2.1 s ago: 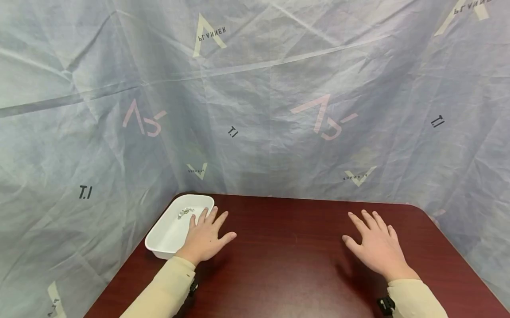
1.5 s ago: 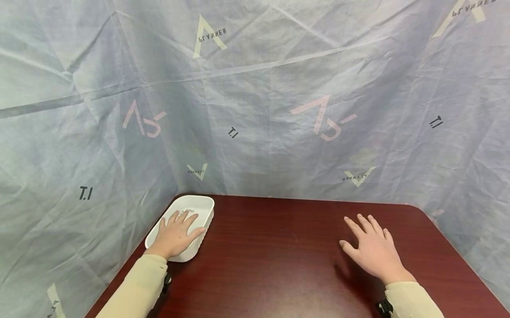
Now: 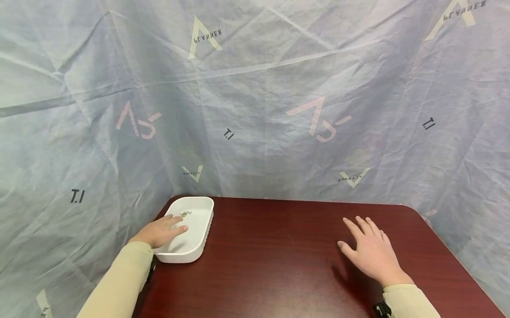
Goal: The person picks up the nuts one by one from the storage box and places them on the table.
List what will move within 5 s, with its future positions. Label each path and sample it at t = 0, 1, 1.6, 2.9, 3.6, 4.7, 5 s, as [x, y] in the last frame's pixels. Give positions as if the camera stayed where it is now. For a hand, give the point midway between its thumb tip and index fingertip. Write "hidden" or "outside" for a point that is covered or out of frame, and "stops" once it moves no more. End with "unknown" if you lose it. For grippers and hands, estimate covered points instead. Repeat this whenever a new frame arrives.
white plastic storage box: [184, 230] [214, 228] [236, 236] [290, 269] [297, 271] stops
brass-colored nut: [184, 214] [184, 214] [184, 214] [184, 214] [184, 214] [184, 214] [273, 242]
left hand: [185, 225] [207, 243] [221, 270] [262, 307] [270, 311] stops

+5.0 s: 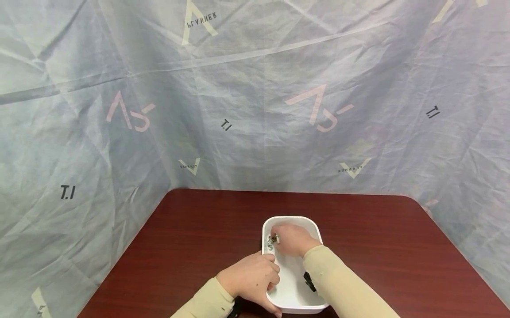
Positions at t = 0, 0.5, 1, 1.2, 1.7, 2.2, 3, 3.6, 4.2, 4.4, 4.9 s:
brass-colored nut: [275, 238] [279, 241] [280, 241] [283, 238] [307, 225] [329, 228] [337, 239] hidden hidden hidden hidden
right hand: [276, 242] [283, 246] [284, 245] [286, 240] [308, 226] [331, 231] [340, 242] [339, 239] [327, 230] [318, 230] [294, 233]

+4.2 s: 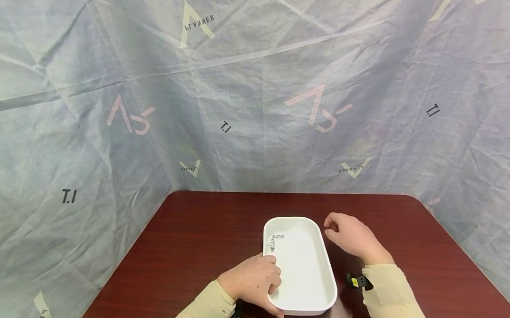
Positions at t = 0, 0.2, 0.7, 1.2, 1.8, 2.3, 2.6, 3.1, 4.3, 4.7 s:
large silver nut: [273, 244] [273, 244] [273, 244] [273, 244] [274, 244] [275, 244] [278, 245] [282, 248] [307, 228] [327, 229]
right hand: [328, 231] [319, 230] [295, 234] [281, 241] [276, 247] [280, 250] [282, 251] [287, 254] [310, 230] [330, 231]

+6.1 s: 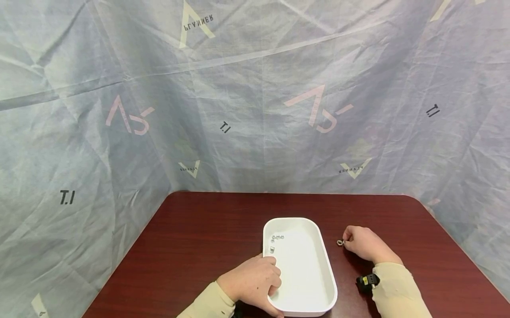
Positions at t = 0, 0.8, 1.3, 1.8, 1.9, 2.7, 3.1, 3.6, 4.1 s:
right hand: [348, 243] [345, 238] [332, 234] [313, 236] [309, 237] [277, 255] stops

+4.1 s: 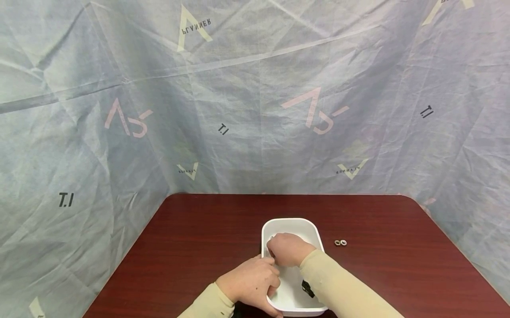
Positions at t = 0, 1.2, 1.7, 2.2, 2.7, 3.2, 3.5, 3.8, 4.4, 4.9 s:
small silver nut: [272, 254] [278, 242] [296, 232] [320, 230] [341, 231] [349, 237] [349, 240] stops
right hand: [276, 260] [283, 244] [300, 233] [322, 230] [344, 232] [352, 238] [352, 242] [351, 243] [351, 242] [350, 239]

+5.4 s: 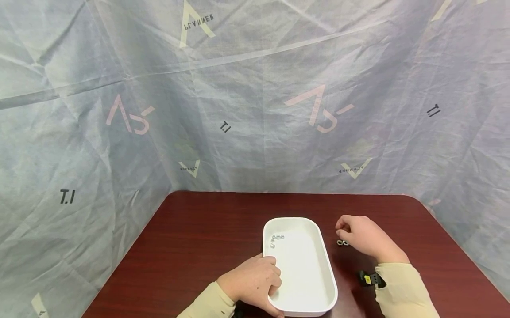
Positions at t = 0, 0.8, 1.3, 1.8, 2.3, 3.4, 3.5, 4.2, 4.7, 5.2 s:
small silver nut: [278, 237] [278, 237] [278, 237] [278, 237] [278, 237] [279, 242] [280, 242] [282, 236] [299, 225] [327, 226]
right hand: [340, 233] [299, 237] [286, 239] [281, 244] [284, 245] [285, 247] [285, 247] [286, 238] [301, 226] [330, 227]

